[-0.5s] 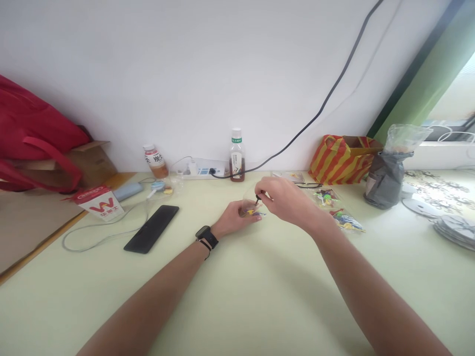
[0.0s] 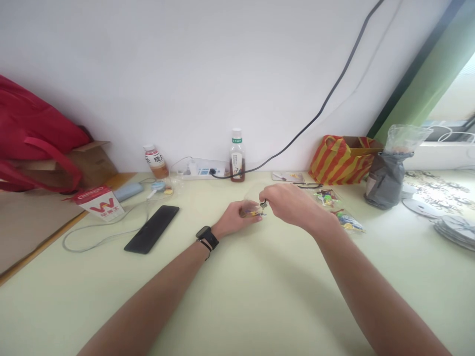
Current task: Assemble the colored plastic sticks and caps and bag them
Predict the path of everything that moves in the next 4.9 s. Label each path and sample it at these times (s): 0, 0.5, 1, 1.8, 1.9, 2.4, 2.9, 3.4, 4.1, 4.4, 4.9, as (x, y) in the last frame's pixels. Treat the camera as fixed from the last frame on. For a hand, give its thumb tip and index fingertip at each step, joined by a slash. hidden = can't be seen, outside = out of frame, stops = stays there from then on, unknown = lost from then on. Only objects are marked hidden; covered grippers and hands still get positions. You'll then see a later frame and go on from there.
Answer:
clear plastic bag of colored sticks and caps: (253, 212) (254, 211) (257, 216) (249, 232) (249, 232) (248, 235) (250, 238) (249, 246) (244, 259) (242, 256) (246, 253)
yellow and black plastic sticks: (257, 211) (254, 210) (258, 210) (247, 228) (248, 228) (246, 234) (248, 236) (249, 244) (242, 256) (242, 252) (244, 250)
left hand: (262, 219)/(260, 209) (260, 218)/(262, 208) (262, 211)/(259, 210) (255, 242)/(254, 220) (255, 241)/(254, 220) (256, 244)/(255, 223) (251, 228)/(250, 229) (252, 231)/(249, 227) (239, 239)/(240, 235) (239, 234)/(239, 230) (243, 222)/(240, 223)
right hand: (277, 200)/(266, 207) (269, 200)/(266, 205) (267, 195)/(261, 196) (247, 225)/(250, 219) (246, 224)/(248, 218) (245, 241)/(248, 234) (258, 238)/(263, 238) (261, 224)/(261, 221) (255, 242)/(256, 231) (255, 245)/(255, 226) (261, 224)/(258, 224)

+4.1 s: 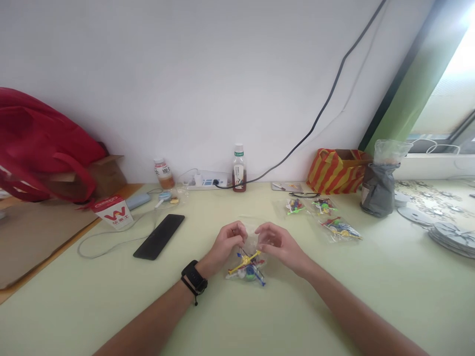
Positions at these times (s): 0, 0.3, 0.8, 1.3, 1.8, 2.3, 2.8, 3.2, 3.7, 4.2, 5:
clear plastic bag of colored sticks and caps: (247, 263) (245, 260) (249, 257) (253, 255) (253, 256) (254, 255) (256, 252) (255, 249) (253, 249) (254, 245) (253, 244)
yellow and black plastic sticks: (246, 260) (245, 257) (247, 254) (251, 254) (251, 253) (252, 253) (254, 252) (252, 248) (251, 247) (252, 243) (252, 242)
left hand: (243, 245)/(243, 240) (243, 240)/(242, 236) (246, 228)/(243, 229) (243, 226)/(244, 223) (248, 230)/(243, 224) (249, 227)/(249, 229) (249, 231)/(248, 225) (244, 226)/(246, 223) stops
right hand: (258, 246)/(258, 237) (257, 249)/(257, 232) (263, 230)/(260, 230) (271, 226)/(266, 225) (273, 221)/(265, 218) (264, 231)/(264, 231) (266, 229)/(266, 230) (269, 227)/(266, 224) stops

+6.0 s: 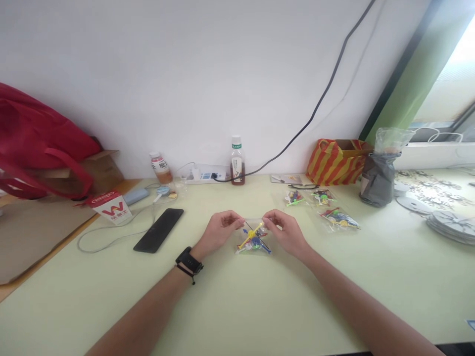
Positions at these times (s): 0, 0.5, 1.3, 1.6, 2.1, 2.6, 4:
clear plastic bag of colored sticks and caps: (253, 237) (249, 236) (251, 236) (251, 241) (253, 251) (253, 248) (289, 213)
yellow and black plastic sticks: (252, 234) (249, 233) (250, 233) (250, 236) (251, 245) (251, 244) hidden
left hand: (245, 221)/(244, 225) (243, 220)/(244, 219) (245, 225)/(246, 221) (245, 223)/(244, 228) (255, 233)/(254, 236) (250, 231)/(251, 235) (241, 226)/(239, 230)
right hand: (265, 220)/(264, 224) (263, 225)/(262, 222) (264, 225)/(261, 223) (264, 224)/(263, 229) (256, 234)/(258, 240) (261, 230)/(265, 236) (273, 233)/(273, 235)

